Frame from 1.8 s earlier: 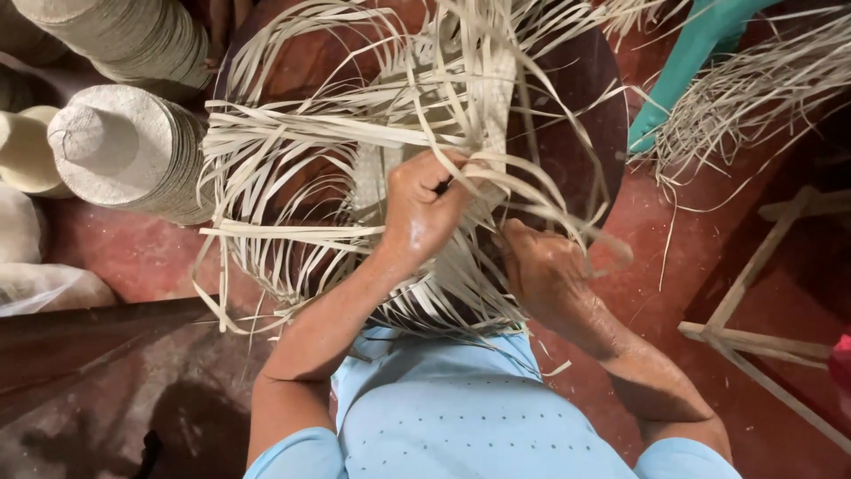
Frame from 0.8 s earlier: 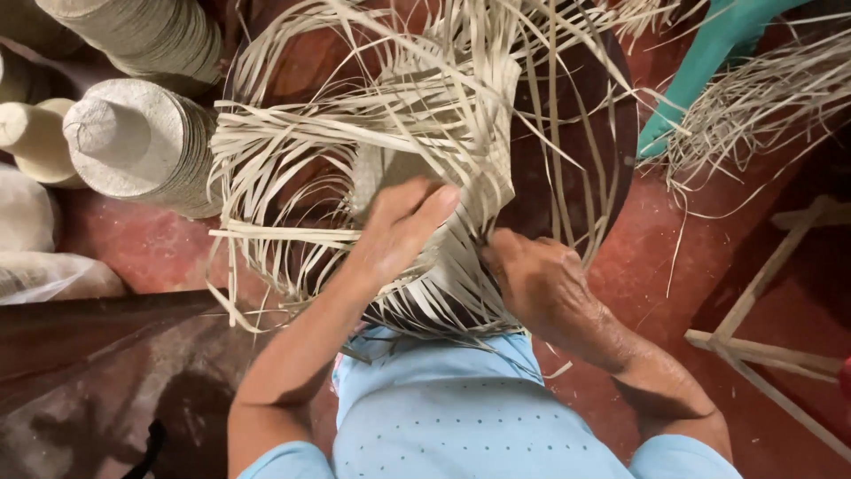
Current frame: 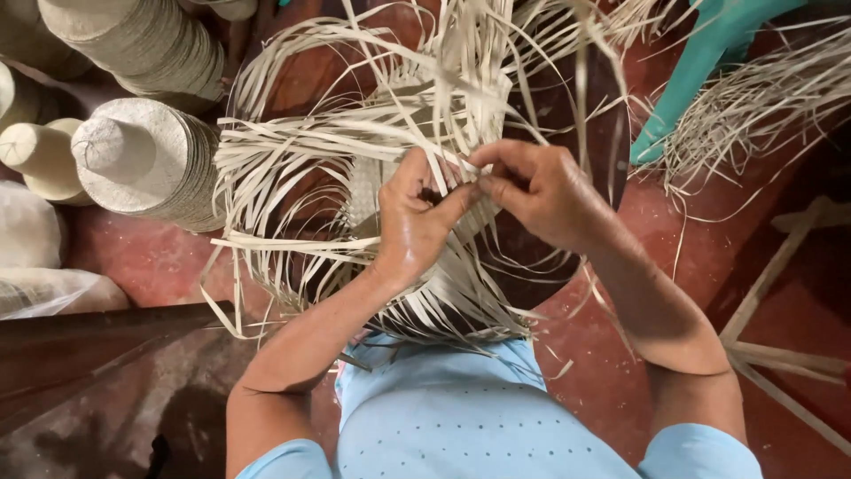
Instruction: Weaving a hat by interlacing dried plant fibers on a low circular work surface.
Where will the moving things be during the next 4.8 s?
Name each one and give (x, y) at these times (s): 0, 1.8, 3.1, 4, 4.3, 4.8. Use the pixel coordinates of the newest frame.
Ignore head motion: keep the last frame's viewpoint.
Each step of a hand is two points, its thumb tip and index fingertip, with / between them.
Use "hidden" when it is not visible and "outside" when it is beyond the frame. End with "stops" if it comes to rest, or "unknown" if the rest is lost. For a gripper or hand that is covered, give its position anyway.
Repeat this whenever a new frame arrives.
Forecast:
left hand: (491, 181)/(469, 170) (31, 204)/outside (428, 223)/(430, 222) (443, 213)/(437, 210) (434, 214)/(437, 228) (455, 208)/(438, 233)
right hand: (485, 188)/(467, 169) (490, 175)/(485, 147) (453, 244)/(482, 196) (428, 182)/(441, 198) (430, 172)/(438, 194) (446, 230)/(441, 230)

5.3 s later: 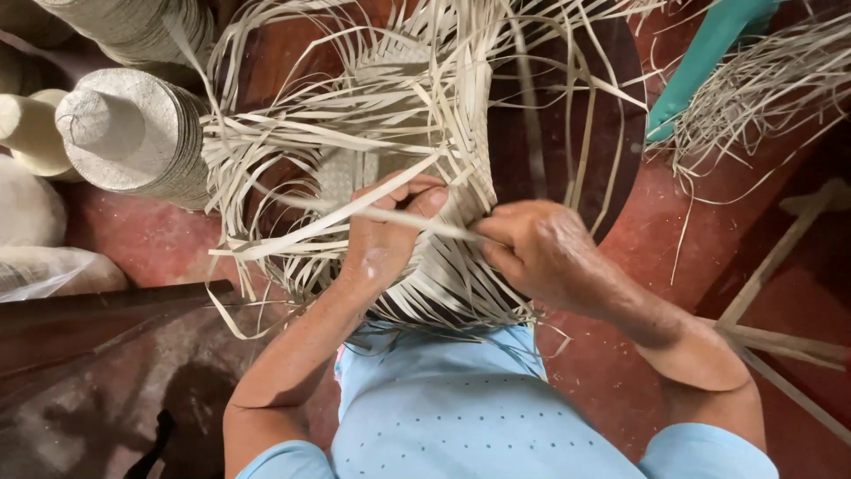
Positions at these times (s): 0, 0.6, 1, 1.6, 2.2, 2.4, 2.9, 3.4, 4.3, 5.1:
left hand: (450, 193)/(446, 184) (454, 200)/(451, 192) (443, 196)/(450, 217) (439, 189)/(430, 221) (460, 193)/(459, 207) (461, 193)/(454, 216) (472, 198)/(467, 216) (481, 216)/(472, 213) (441, 185)/(431, 209) (452, 188)/(450, 203)
right hand: (480, 249)/(491, 251) (497, 199)/(467, 197) (481, 182)/(467, 180) (460, 229)/(461, 224) (499, 262)/(525, 263) (480, 248)/(478, 257) (488, 228)/(488, 228) (492, 184)/(480, 181) (471, 239)/(477, 235) (471, 235)/(476, 255)

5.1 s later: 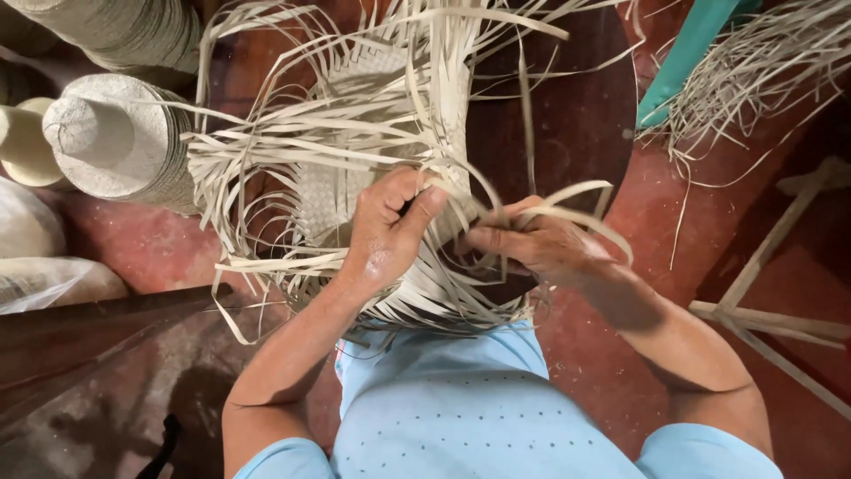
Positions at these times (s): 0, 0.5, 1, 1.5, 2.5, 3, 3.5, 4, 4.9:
partly woven straw hat with loose fiber strands: (386, 173) (384, 172) (381, 179) (382, 178) (382, 174) (378, 171) (372, 172) stops
left hand: (441, 186)/(440, 202) (464, 204)/(455, 201) (437, 181)/(446, 192) (439, 197)/(431, 214) (451, 185)/(452, 190) (454, 177)/(455, 187) outside/(261, 13) (422, 183)/(407, 198) (407, 155)/(405, 166)
right hand: (464, 233)/(469, 252) (474, 183)/(463, 186) (447, 174)/(451, 179) (427, 171)/(442, 169) (444, 234)/(474, 165) (488, 258)/(482, 263) (460, 243)/(482, 281) (454, 269)/(460, 266) (431, 184)/(432, 166)

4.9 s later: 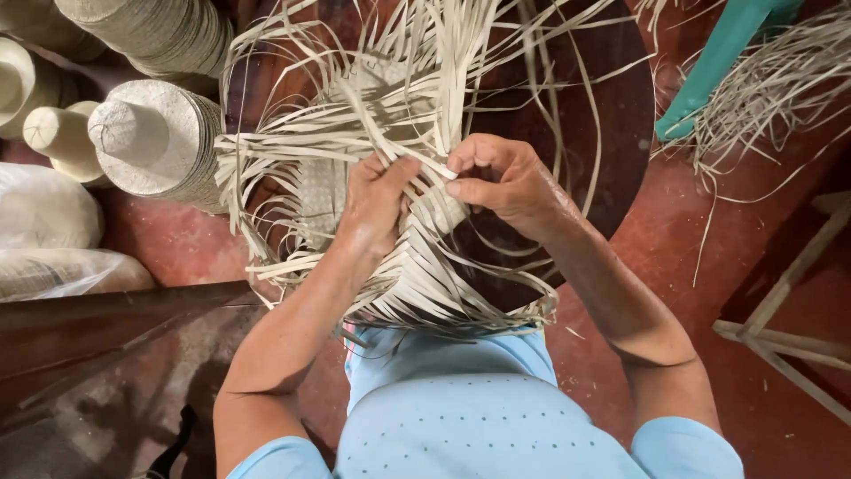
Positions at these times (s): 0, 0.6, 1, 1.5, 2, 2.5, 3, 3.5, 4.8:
left hand: (424, 159)/(422, 170) (424, 218)/(444, 173) unknown
right hand: (447, 188)/(448, 170) (451, 187)/(447, 176) (452, 191)/(448, 189) (457, 187)/(443, 178) (416, 146)/(412, 168) (386, 182)/(367, 133) (403, 155)/(400, 149) (412, 180)/(404, 193) (467, 258)/(456, 266)

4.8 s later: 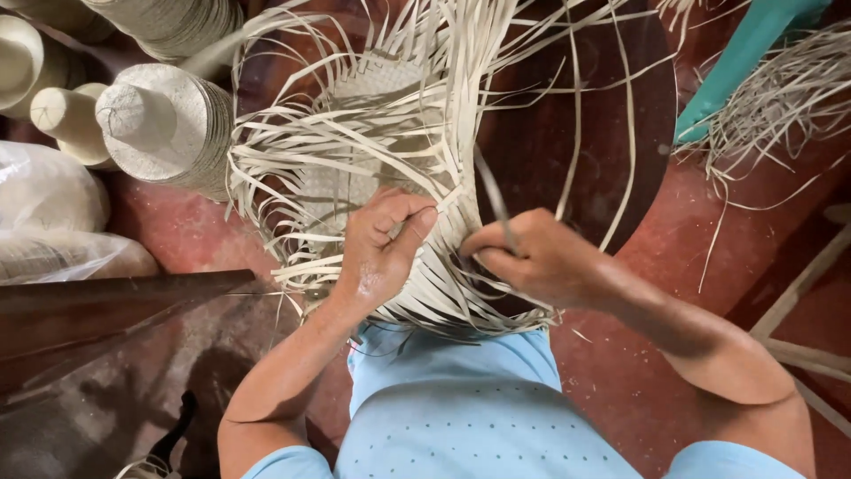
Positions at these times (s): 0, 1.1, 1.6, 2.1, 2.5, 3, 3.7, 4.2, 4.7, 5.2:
left hand: (435, 211)/(437, 212) (437, 203)/(427, 223) (444, 201)/(438, 219) (444, 205)/(443, 216) (447, 208)/(433, 221) (443, 204)/(422, 233) (443, 201)/(427, 221) (436, 199)/(420, 228) (448, 204)/(434, 224) (449, 212)/(422, 234)
right hand: (471, 258)/(460, 265) (446, 199)/(436, 189) (480, 280)/(497, 281) (486, 250)/(478, 248) (491, 213)/(484, 223) (461, 188)/(453, 193) (437, 195)/(445, 185) (462, 236)/(476, 240) (479, 232)/(495, 246) (472, 260)/(484, 272)

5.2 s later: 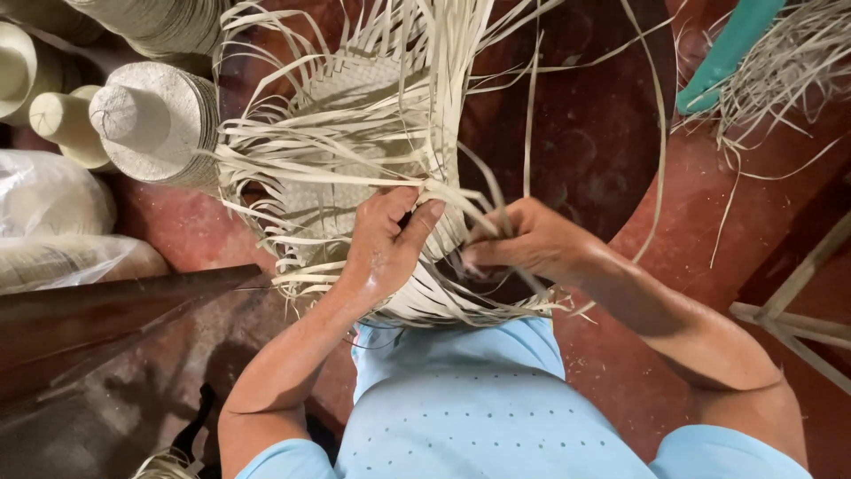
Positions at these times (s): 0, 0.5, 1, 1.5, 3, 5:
partly woven straw hat with loose fiber strands: (370, 173) (368, 177) (365, 173) (363, 176) (379, 150) (391, 161)
left hand: (438, 205)/(411, 229) (434, 209)/(425, 222) (427, 190)/(411, 214) (429, 195)/(410, 224) (295, 21)/outside unknown
right hand: (463, 254)/(475, 266) (472, 183)/(494, 206) (421, 182)/(439, 179) (445, 254)/(456, 255) (490, 238)/(493, 243) (472, 271)/(474, 251)

